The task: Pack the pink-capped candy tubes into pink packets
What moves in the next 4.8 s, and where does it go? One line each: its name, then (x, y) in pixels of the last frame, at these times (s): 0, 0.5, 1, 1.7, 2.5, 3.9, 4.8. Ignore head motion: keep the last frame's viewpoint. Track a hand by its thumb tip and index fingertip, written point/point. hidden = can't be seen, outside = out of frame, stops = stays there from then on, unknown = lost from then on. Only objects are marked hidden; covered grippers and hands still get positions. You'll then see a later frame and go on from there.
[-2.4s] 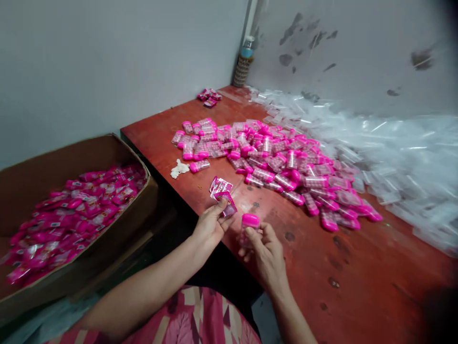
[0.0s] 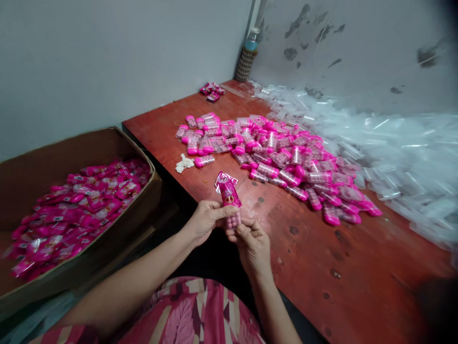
pink printed packet: (229, 195) (226, 201) (228, 207) hidden hidden hidden hidden
pink printed packet: hidden hidden hidden hidden (228, 183) (235, 206) (244, 206)
pink-capped candy tube: (313, 199) (313, 199) (313, 199) (313, 199) (313, 199) (313, 199) (324, 206)
left hand: (237, 208)/(238, 214) (233, 215)/(236, 219) (235, 220)/(236, 224) (203, 171)/(199, 158) (228, 190)/(233, 185) (239, 204)/(237, 206) (239, 203)/(239, 204)
right hand: (239, 226)/(241, 222) (237, 231)/(240, 227) (235, 223)/(238, 223) (242, 218)/(240, 219) (245, 203)/(244, 202) (254, 202)/(261, 199) (311, 207)/(311, 208)

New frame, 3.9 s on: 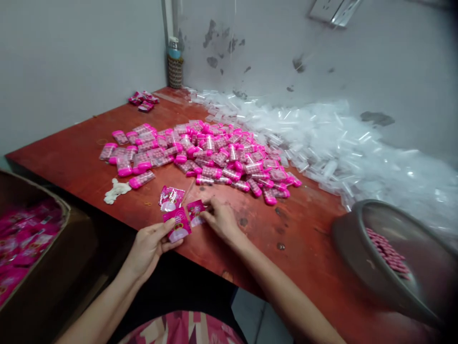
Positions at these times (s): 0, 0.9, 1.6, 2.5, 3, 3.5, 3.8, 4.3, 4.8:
pink printed packet: (177, 225) (188, 220) (187, 214) (193, 216) (107, 223) hidden hidden hidden hidden
pink-capped candy tube: (254, 187) (258, 195) (200, 237) (197, 230) (113, 225) hidden hidden hidden hidden
pink printed packet: (195, 212) hidden hidden (169, 226) (169, 226) (185, 215) (197, 212) (197, 223) (175, 216)
pink-capped candy tube: (240, 185) (240, 185) (240, 185) (240, 185) (240, 185) (240, 185) (240, 185) (240, 185) (226, 198)
left hand: (179, 221)/(181, 223) (182, 218)/(183, 219) (186, 212)/(183, 215) (198, 228)/(201, 231) (118, 234)/(126, 229) (197, 222)/(199, 213) (200, 225)/(200, 210) (202, 223)/(201, 228) (177, 209)/(180, 211)
right hand: (200, 211)/(205, 206) (248, 199)/(251, 199) (200, 240)/(204, 231) (202, 236)/(209, 227) (186, 237)/(191, 232) (211, 217)/(210, 216) (207, 212)/(209, 205) (249, 189)/(236, 181) (231, 199)/(225, 194)

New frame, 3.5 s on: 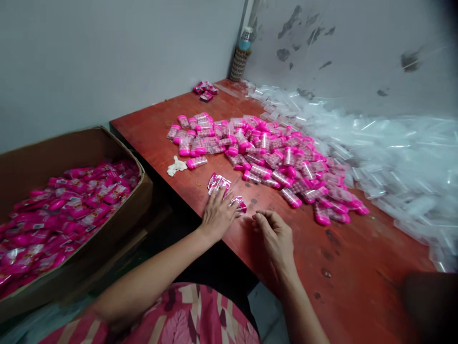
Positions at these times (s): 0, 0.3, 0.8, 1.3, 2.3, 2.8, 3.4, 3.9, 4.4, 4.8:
pink printed packet: (238, 204) (254, 204) (254, 214) (232, 201) (237, 202) (231, 202) hidden hidden hidden hidden
pink-capped candy tube: (291, 198) (291, 198) (291, 198) (273, 200) (238, 226) (234, 219) hidden hidden hidden hidden
pink printed packet: hidden hidden hidden hidden hidden hidden hidden (223, 184) (244, 210) (244, 211)
left hand: (243, 214)/(247, 206) (249, 217)/(253, 203) (252, 216)/(248, 221) (228, 196)/(229, 199) (241, 207)/(238, 212) (236, 212)/(237, 215) (200, 188)/(197, 176) (226, 197)/(231, 191) (244, 210)/(243, 211) (242, 212)/(242, 210)
right hand: (259, 214)/(256, 212) (258, 207)/(259, 201) (303, 198)/(290, 185) (279, 202)/(271, 195) (239, 227)/(239, 226) (239, 229)/(242, 219) (243, 220)/(241, 220) (238, 201)/(241, 197) (262, 210)/(258, 204) (335, 218)/(317, 207)

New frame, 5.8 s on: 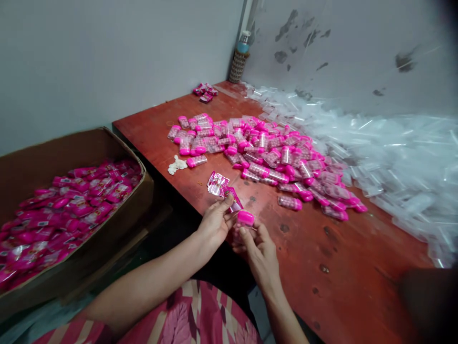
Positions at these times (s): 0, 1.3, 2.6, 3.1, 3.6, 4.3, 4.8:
pink printed packet: hidden hidden (220, 182) (240, 205) (234, 204) (233, 198) (236, 194)
pink-capped candy tube: (290, 203) (290, 203) (290, 203) (290, 203) (293, 198) (240, 219) (240, 218)
left hand: (233, 196)/(230, 200) (247, 214)/(246, 218) (220, 191)/(224, 185) (238, 204)/(240, 204) (235, 202)/(233, 205) (233, 195)/(229, 200) (241, 202)/(240, 208)
right hand: (241, 229)/(241, 224) (242, 224)/(242, 221) (242, 210)/(241, 210) (245, 202)/(249, 194) (286, 193)/(298, 200) (239, 220)/(240, 218) (238, 222)/(239, 221)

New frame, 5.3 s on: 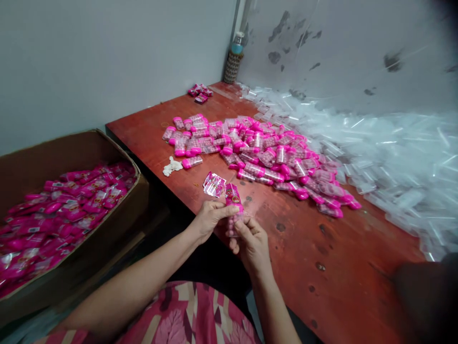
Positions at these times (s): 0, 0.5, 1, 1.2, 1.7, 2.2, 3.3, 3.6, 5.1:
pink printed packet: (233, 196) (233, 203) (202, 203) (95, 174) hidden hidden hidden hidden hidden
pink-capped candy tube: (234, 221) (233, 219) (207, 208) (95, 174) hidden hidden hidden hidden hidden
pink printed packet: hidden hidden hidden hidden (216, 184) (232, 190) (212, 187) (237, 196) hidden
pink-capped candy tube: hidden hidden hidden hidden hidden hidden (245, 182) (246, 199) (242, 208)
left hand: (238, 208)/(237, 217) (239, 216)/(237, 228) (209, 216)/(212, 221) (130, 180)/(147, 178) (217, 190)/(222, 186) (223, 198)/(228, 189) (207, 186)/(209, 188) (232, 199)/(235, 202) (239, 219)/(248, 212)
right hand: (236, 222)/(234, 224) (236, 223)/(237, 224) (217, 221)/(222, 219) (227, 213)/(227, 214) (233, 205)/(233, 208) (233, 189)/(237, 183) (252, 187)/(251, 186) (250, 203)/(242, 199) unknown

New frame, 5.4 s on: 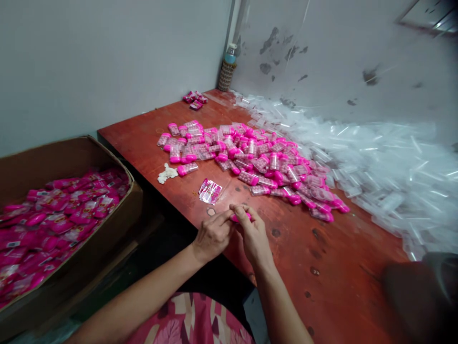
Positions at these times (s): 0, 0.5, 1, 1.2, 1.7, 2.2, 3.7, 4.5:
pink printed packet: hidden hidden hidden hidden (241, 223) hidden hidden (225, 214)
pink-capped candy tube: (240, 218) (237, 213) (231, 218) (232, 216) (246, 206) (247, 214) (234, 210) (242, 210)
left hand: (234, 225)/(243, 220) (234, 226)/(239, 219) (226, 224)/(235, 223) (227, 223)/(234, 223) (234, 229)/(238, 236) (236, 228)/(243, 226) (231, 222)/(236, 221) (225, 214)/(225, 216)
right hand: (236, 212)/(233, 207) (232, 215)/(231, 204) (235, 210)/(231, 207) (234, 208)/(228, 207) (251, 205)/(245, 212) (246, 207)/(238, 209) (240, 203)/(231, 203) (242, 211)/(244, 203)

